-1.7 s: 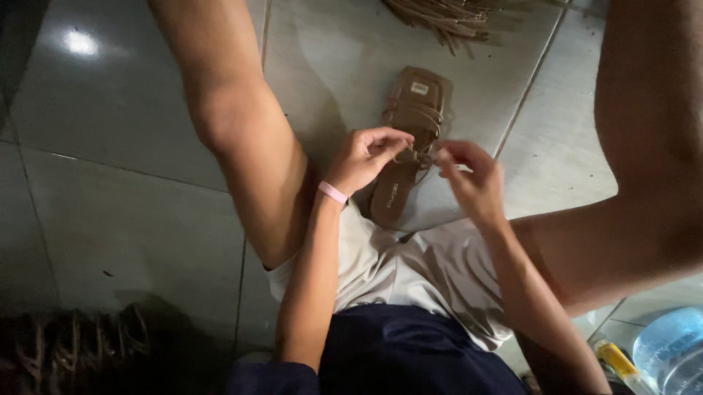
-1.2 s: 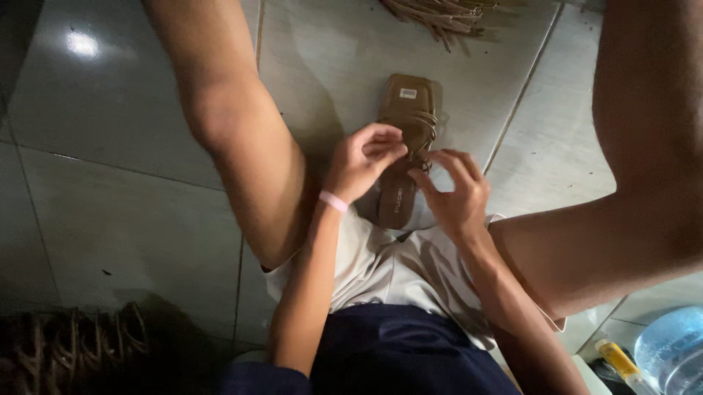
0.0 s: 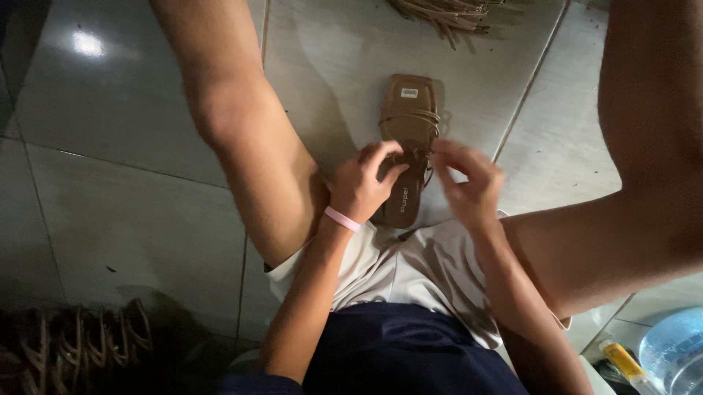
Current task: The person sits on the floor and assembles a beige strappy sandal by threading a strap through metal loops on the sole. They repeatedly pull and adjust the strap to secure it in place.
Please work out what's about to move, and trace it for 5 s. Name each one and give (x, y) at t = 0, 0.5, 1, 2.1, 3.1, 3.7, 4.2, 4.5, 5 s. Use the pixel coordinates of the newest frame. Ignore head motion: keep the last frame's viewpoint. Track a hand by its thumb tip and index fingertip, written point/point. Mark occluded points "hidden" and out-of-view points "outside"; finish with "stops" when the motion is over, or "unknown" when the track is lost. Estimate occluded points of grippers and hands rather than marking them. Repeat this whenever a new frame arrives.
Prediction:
beige strappy sandal: (406, 150) (402, 151) (405, 150) (403, 149) (401, 176) (421, 158) stops
tied bundle of beige straps: (445, 13) (445, 13) (445, 13) (445, 13) (445, 13) (445, 13) outside outside outside
left hand: (403, 166)/(396, 149) (409, 175)/(399, 135) (420, 152)/(415, 145) (409, 172)/(424, 134) (386, 139)/(384, 124) (409, 76)/(396, 53) outside outside outside
right hand: (436, 160)/(439, 146) (427, 161)/(430, 145) (431, 155)/(433, 148) (423, 159)/(426, 137) (448, 78)/(463, 51) (447, 66)/(439, 66) (440, 104)/(437, 90) (511, 156)/(502, 146) (473, 89)/(471, 75)

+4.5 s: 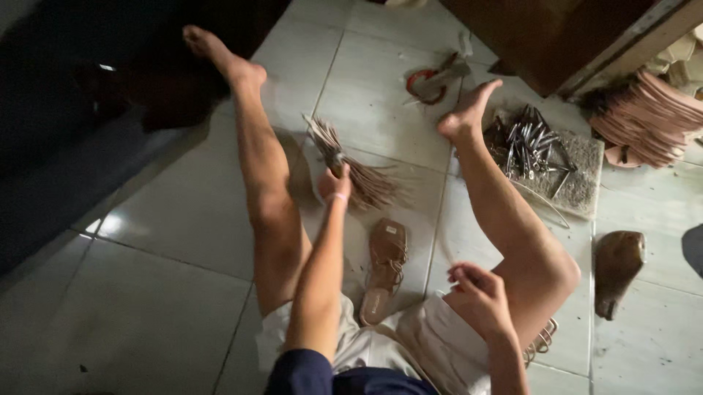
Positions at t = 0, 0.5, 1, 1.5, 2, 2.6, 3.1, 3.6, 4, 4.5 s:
beige strappy sandal: (383, 270) (383, 270) (383, 270) (383, 270) (424, 256) (467, 275) (475, 322) (473, 323) (486, 324) (497, 331)
tied bundle of beige straps: (347, 169) (337, 187) (334, 201) (329, 177) stops
single thin beige strap: hidden (408, 201) (419, 199) (414, 192) (450, 169) (503, 282) (512, 331) (521, 325) (479, 283) (456, 256)
left hand: (349, 160)/(327, 165) (331, 169)/(322, 177) (329, 123)/(324, 113) (378, 212)/(363, 197) (411, 255)/(418, 242) (453, 296)/(453, 278) (454, 308)/(454, 275) (442, 278)/(440, 268) (455, 271)/(452, 265) (448, 262)/(442, 260)
right hand: (459, 277)/(453, 271) (426, 239)/(423, 231) (441, 240)/(434, 230) (428, 229)/(424, 223) (441, 222)/(440, 216) (519, 350)/(508, 352) (567, 392)/(553, 386) (585, 376)/(580, 368) (516, 342)/(508, 339) (489, 312)/(484, 298)

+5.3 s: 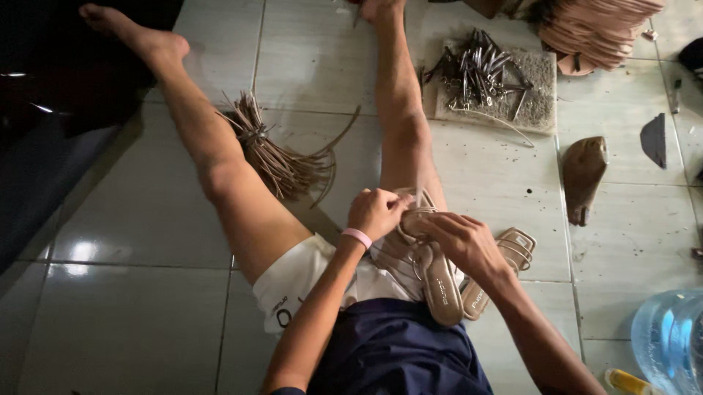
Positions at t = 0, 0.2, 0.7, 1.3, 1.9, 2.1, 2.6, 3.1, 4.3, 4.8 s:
single thin beige strap: (418, 195) (402, 183) (418, 180) (406, 168) (421, 160) (417, 165) (473, 225) (452, 246) (448, 241) (447, 241)
left hand: (412, 200)/(399, 208) (414, 202)/(402, 207) (414, 193)/(411, 190) (414, 203)/(414, 185) (425, 214)/(414, 179) (424, 207)/(413, 182) (419, 205)/(415, 198) (416, 206)/(415, 199) (412, 204)/(409, 203) (413, 204)/(409, 205)
right hand: (434, 240)/(420, 221) (429, 235)/(415, 221) (428, 227)/(418, 213) (430, 219)/(424, 212) (431, 212)/(421, 203) (431, 207)/(432, 178) (441, 181)/(422, 196) (439, 224)/(432, 212) (430, 218)/(425, 223) (472, 278)/(468, 271)

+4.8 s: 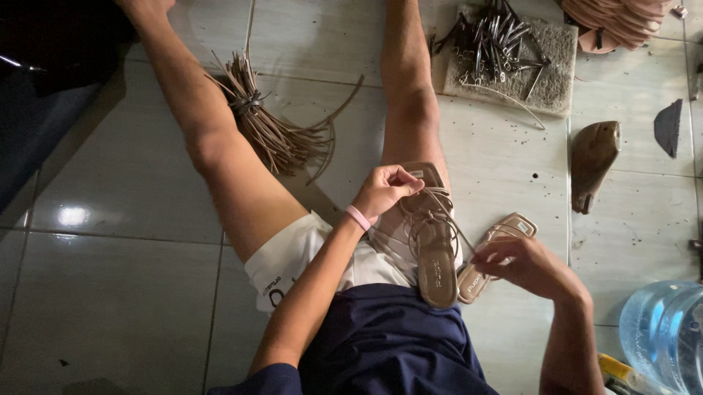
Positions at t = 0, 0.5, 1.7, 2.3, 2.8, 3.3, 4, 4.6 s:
single thin beige strap: (454, 225) (421, 206) (441, 143) (446, 195) (439, 165) (450, 168) (422, 188) (421, 188)
right hand: (477, 264)/(473, 257) (425, 224)/(420, 211) (469, 174)/(466, 164) (458, 241)/(454, 231) (447, 216)/(443, 205) (474, 202)/(472, 195) (413, 216)/(405, 202) (410, 213)/(402, 200)

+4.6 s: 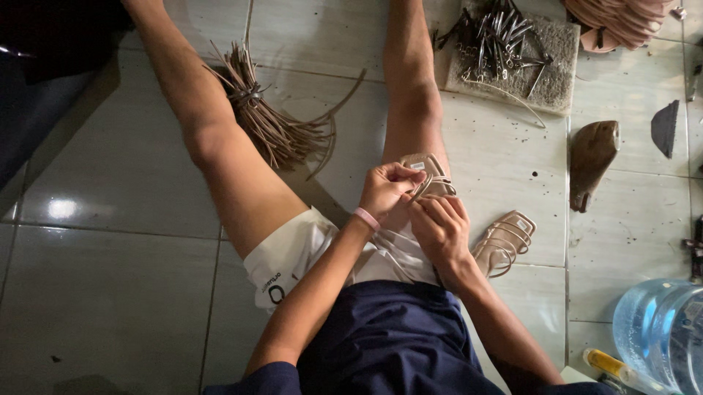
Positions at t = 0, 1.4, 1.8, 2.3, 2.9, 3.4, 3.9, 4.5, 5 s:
beige strappy sandal: (435, 219) (442, 238) (427, 221) (428, 242) (419, 232) (408, 226) (411, 225) (417, 233) (422, 231)
single thin beige strap: (424, 185) (430, 194) (431, 179) (431, 203) (421, 186) (415, 188) (421, 197) (411, 211) (432, 211)
left hand: (417, 178)/(418, 174) (424, 190)/(425, 189) (419, 175)/(420, 173) (418, 186)/(418, 186) (416, 180)/(413, 178) (401, 178)/(408, 175) (410, 176)/(409, 177) (410, 202)/(410, 206) (428, 199)/(417, 199)
right hand: (413, 211)/(406, 198) (444, 206)/(445, 202) (444, 197)/(440, 192) (456, 226)/(453, 230) (432, 199)/(433, 183) (433, 207)/(428, 195) (438, 225)/(440, 218) (444, 237)/(450, 237) (441, 236)/(448, 230)

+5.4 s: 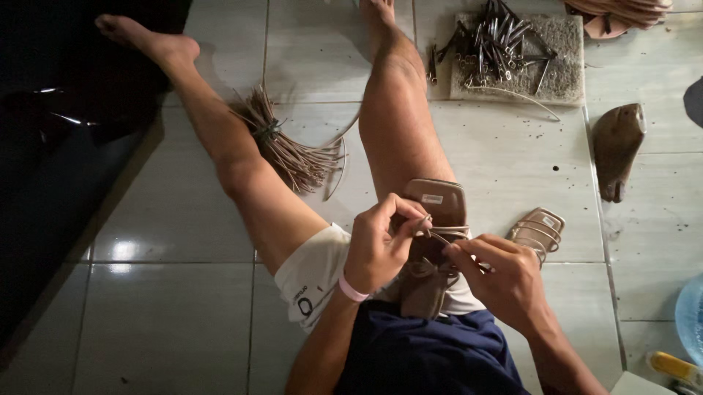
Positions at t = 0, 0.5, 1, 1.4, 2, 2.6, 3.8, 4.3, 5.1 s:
single thin beige strap: (435, 235) (436, 244) (439, 241) (446, 247) (453, 196) (491, 237) (463, 272) (479, 246) (492, 237)
left hand: (426, 219)/(419, 216) (417, 219)/(414, 221) (418, 215)/(419, 218) (399, 202)/(403, 206) (413, 223)/(408, 195) (417, 235)/(421, 232) (440, 241)/(433, 234) (446, 244)/(440, 236) (431, 225)/(423, 221)
right hand: (451, 252)/(453, 247) (459, 265)/(458, 261) (462, 260)/(455, 263) (460, 265)/(456, 262) (470, 261)/(469, 265) (523, 264)/(499, 297) (504, 311)/(501, 324) (511, 294)/(506, 315) (556, 274)/(549, 262)

